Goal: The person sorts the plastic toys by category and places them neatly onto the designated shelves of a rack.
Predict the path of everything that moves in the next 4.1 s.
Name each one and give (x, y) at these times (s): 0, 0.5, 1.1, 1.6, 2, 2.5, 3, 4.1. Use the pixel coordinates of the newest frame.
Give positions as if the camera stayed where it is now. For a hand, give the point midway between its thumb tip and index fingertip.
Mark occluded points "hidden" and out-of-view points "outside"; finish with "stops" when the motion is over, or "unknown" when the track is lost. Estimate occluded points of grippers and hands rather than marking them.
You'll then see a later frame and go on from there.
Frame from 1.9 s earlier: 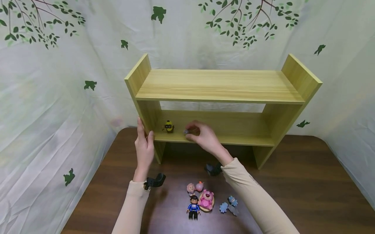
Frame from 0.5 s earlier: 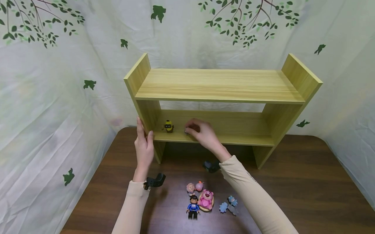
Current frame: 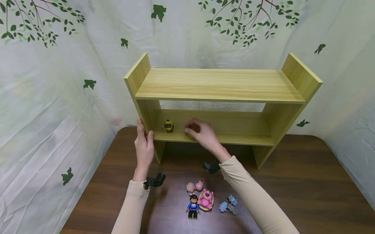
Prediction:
right hand: (179, 128) (180, 126) (189, 127) (195, 146) (201, 162) (204, 179) (201, 192) (199, 199)

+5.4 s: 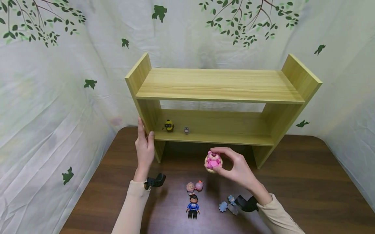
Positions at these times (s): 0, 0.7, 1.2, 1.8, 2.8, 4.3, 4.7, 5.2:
pink bear on a donut toy: (213, 161) (211, 145) (210, 138) (207, 131) stops
right hand: (206, 160) (205, 143) (204, 136) (200, 128) (198, 125) (207, 125) (213, 128) (217, 140)

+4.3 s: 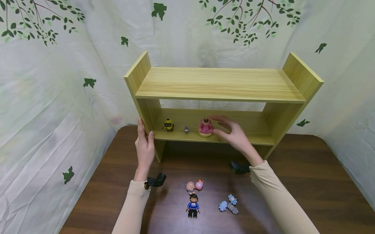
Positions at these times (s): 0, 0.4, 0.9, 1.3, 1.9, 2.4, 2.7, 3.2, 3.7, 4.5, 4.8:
right hand: (207, 124) (213, 128) (217, 139) (211, 152) (201, 171) (196, 181) (195, 182) stops

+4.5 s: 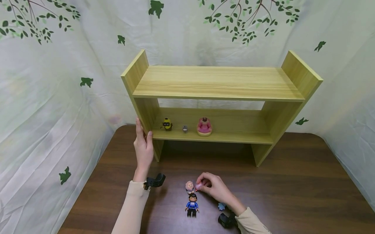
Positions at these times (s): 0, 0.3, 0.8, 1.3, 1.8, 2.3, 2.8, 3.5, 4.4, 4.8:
small pink chick toy: (199, 186) (201, 185) (205, 174) (212, 163) (218, 152) (222, 146) (225, 135) (228, 130) stops
right hand: (191, 185) (192, 183) (198, 172) (206, 162) (212, 151) (216, 144) (219, 135) (222, 129) stops

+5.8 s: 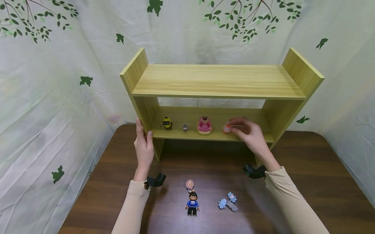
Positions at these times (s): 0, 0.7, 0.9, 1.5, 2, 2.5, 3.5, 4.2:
right hand: (225, 126) (231, 135) (229, 142) (212, 168) (201, 182) (192, 196) (187, 199) (187, 199)

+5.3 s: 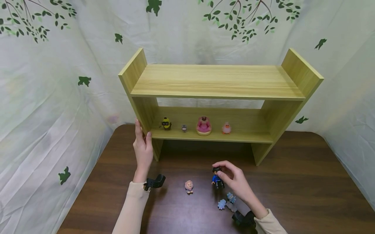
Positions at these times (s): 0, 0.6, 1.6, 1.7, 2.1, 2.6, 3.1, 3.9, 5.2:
toy man in a blue shirt: (217, 179) (231, 164) (247, 136) (248, 134) (249, 129) (248, 127) stops
right hand: (209, 169) (224, 155) (243, 127) (244, 125) (246, 120) (244, 119) (244, 122) (245, 121) (243, 124)

